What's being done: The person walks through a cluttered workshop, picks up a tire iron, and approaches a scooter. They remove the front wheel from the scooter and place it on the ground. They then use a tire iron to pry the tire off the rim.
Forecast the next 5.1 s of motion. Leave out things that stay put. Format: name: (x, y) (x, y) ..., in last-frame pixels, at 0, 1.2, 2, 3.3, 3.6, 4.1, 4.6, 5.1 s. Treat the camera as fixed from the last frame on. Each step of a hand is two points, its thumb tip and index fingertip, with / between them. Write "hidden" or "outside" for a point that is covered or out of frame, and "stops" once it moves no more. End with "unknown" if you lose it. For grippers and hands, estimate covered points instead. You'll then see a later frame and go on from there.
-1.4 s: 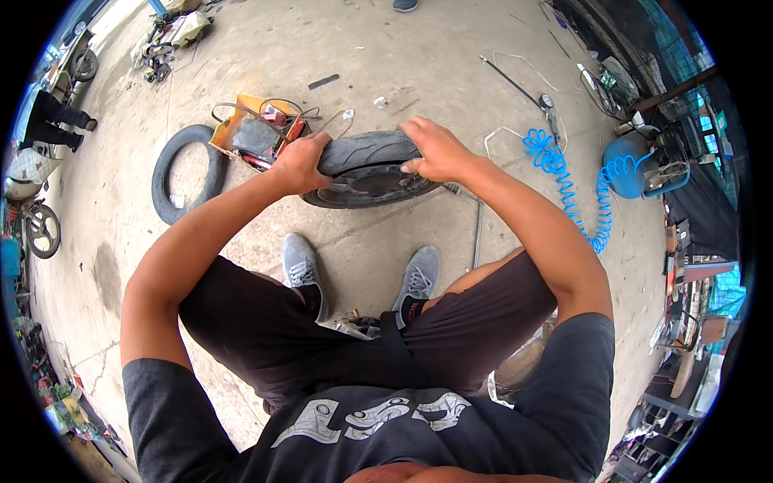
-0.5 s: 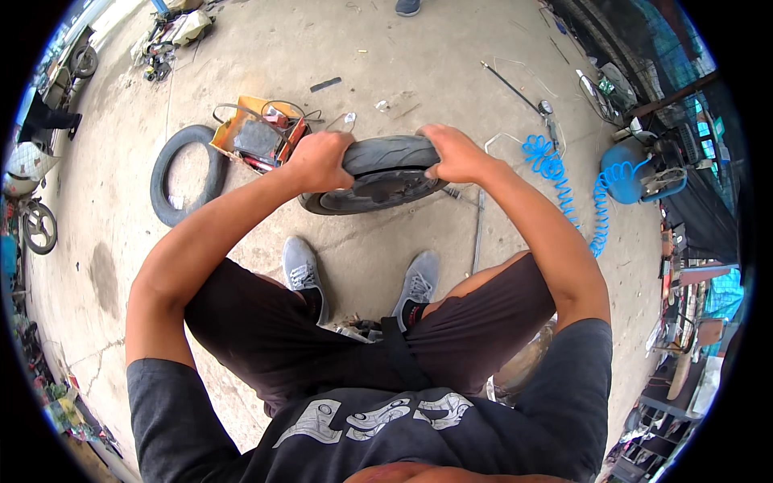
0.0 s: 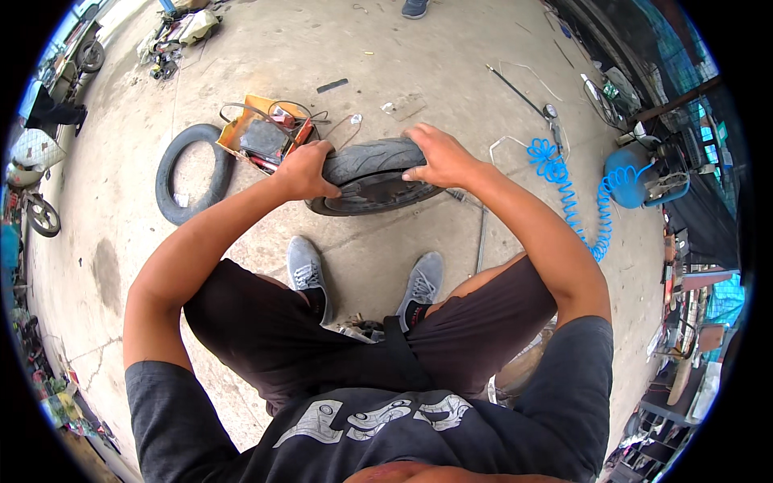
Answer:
scooter wheel with black tire: (374, 179) (371, 184) (373, 178) (375, 175) (377, 177) (371, 180) (363, 176) (359, 176)
left hand: (336, 192)/(328, 155) (361, 189)/(362, 140) (338, 176)/(333, 153) (325, 195)/(321, 154) (327, 181)/(321, 155) (337, 198)/(334, 147) (325, 179)/(321, 153) (324, 177)/(315, 153)
right hand: (409, 176)/(407, 135) (412, 184)/(398, 137) (417, 168)/(416, 140) (415, 176)/(415, 140) (423, 177)/(420, 139) (413, 176)/(404, 135) (413, 170)/(412, 136) (439, 178)/(442, 142)

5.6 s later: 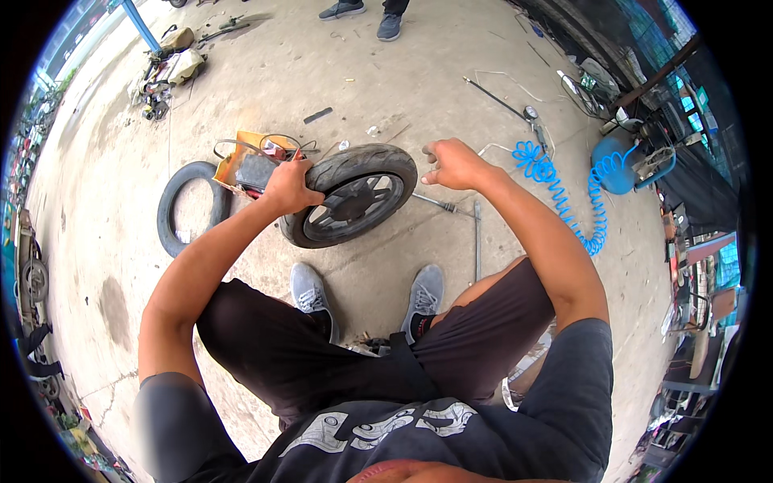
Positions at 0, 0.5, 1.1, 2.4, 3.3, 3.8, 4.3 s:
flat steel tire iron: (477, 243) (477, 243) (477, 243) (493, 242) (474, 183) (452, 198) (436, 185)
left hand: (317, 198)/(308, 176) (318, 190)/(311, 172) (329, 185)/(317, 170) (323, 190)/(309, 175) (334, 191)/(317, 168) stops
right hand: (426, 178)/(429, 155) (431, 147)/(426, 126) (507, 123)/(507, 119) (481, 266)/(486, 271) (487, 189)/(502, 189) (426, 195)/(443, 192) (405, 183)/(408, 184)

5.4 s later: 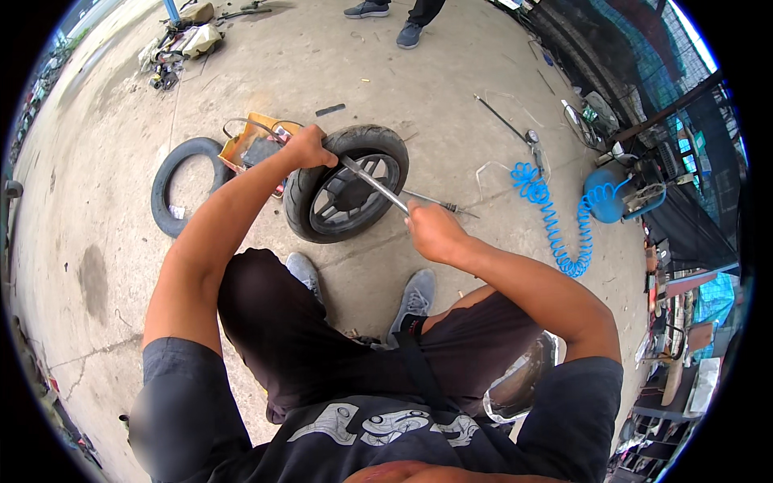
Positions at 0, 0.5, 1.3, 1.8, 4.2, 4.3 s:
flat steel tire iron: (393, 198) (362, 207) (345, 219) (349, 212) stops
thin metal pry rod with collar: (438, 203) (438, 203) (438, 203) (437, 206) (429, 129) (428, 129)
left hand: (332, 162)/(319, 151) (318, 166)/(308, 154) (325, 173)/(303, 146) (320, 176)/(301, 153) stops
right hand: (411, 221)/(416, 216) (376, 239)/(384, 237) (346, 233)/(353, 233) (446, 222)/(449, 215) (418, 136)/(430, 134) (417, 137)/(429, 134)

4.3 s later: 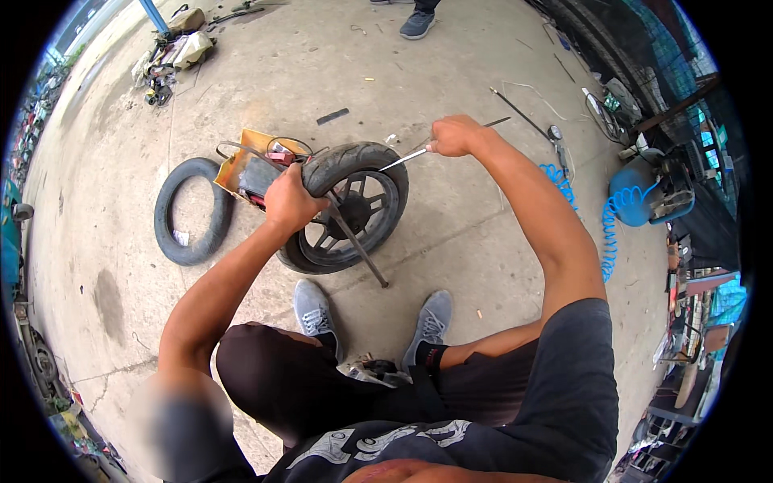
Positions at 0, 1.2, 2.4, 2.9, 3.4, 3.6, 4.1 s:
thin metal pry rod with collar: (441, 142) (391, 236) (442, 201) (455, 188) (449, 188) (447, 199) (400, 247)
right hand: (429, 149)/(443, 144) (384, 213)/(384, 233) (429, 203)/(434, 205) (434, 188)/(450, 193) (429, 187)/(442, 193) (427, 194)/(439, 200) (390, 214)/(388, 231)

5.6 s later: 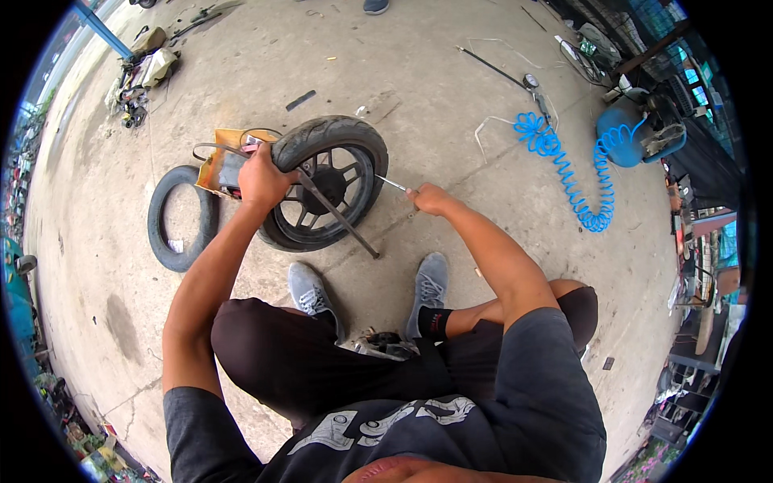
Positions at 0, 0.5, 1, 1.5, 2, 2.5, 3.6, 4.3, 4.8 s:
flat steel tire iron: (338, 216) (335, 208) (332, 207) (334, 217) (336, 212) (352, 238) (409, 271) stops
thin metal pry rod with collar: (418, 196) (422, 181) (409, 196) (380, 226) (349, 239) (363, 243) (410, 147) (318, 147) (428, 160)
left hand: (293, 176)/(270, 150) (291, 178)/(268, 150) (294, 179)/(271, 158) (301, 183)/(274, 160) (309, 176)/(283, 157) (308, 175)/(281, 157) (291, 238)/(262, 208) (312, 204)/(288, 149) (305, 186)/(283, 155)
right hand: (403, 190)/(416, 202) (404, 180)/(415, 184) (396, 190)/(406, 198) (369, 193)/(367, 206) (350, 202)/(348, 212) (341, 222)/(355, 233) (389, 179)/(386, 155) (290, 176)/(310, 156) (387, 164)/(405, 164)

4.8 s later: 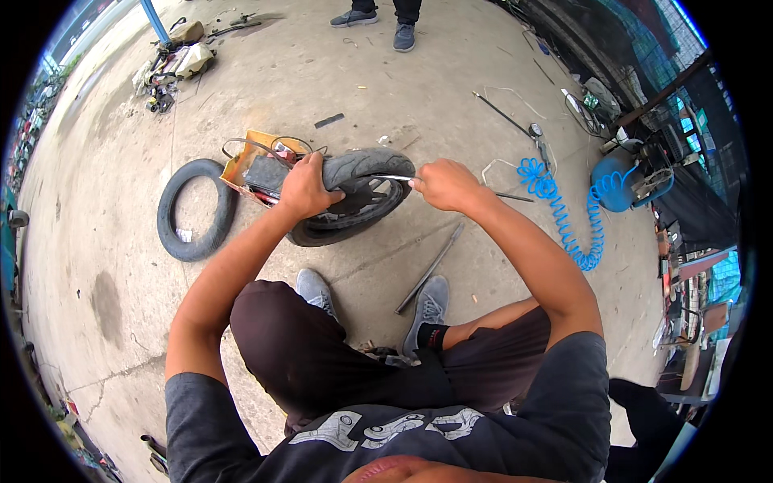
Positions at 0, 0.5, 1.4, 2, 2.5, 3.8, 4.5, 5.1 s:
scooter wheel with black tire: (351, 197) (349, 196) (345, 193) (345, 195) (345, 195) (344, 192) (371, 189) (362, 197)
thin metal pry rod with collar: (449, 186) (436, 170) (385, 205) (439, 185) (442, 170) (372, 226) (392, 212) (371, 229)
left hand: (337, 194)/(321, 163) (336, 192)/(322, 164) (330, 190)/(311, 162) (328, 190)/(308, 161) (327, 191)/(309, 162) (325, 188)/(303, 158) (335, 219)/(309, 182) (358, 182)/(329, 166)
right hand: (415, 185)/(429, 187) (402, 174)/(413, 174) (368, 190)/(374, 194) (414, 180)/(426, 187) (408, 170)/(421, 171) (367, 190)/(360, 202) (380, 195)/(387, 208) (358, 215)/(364, 222)

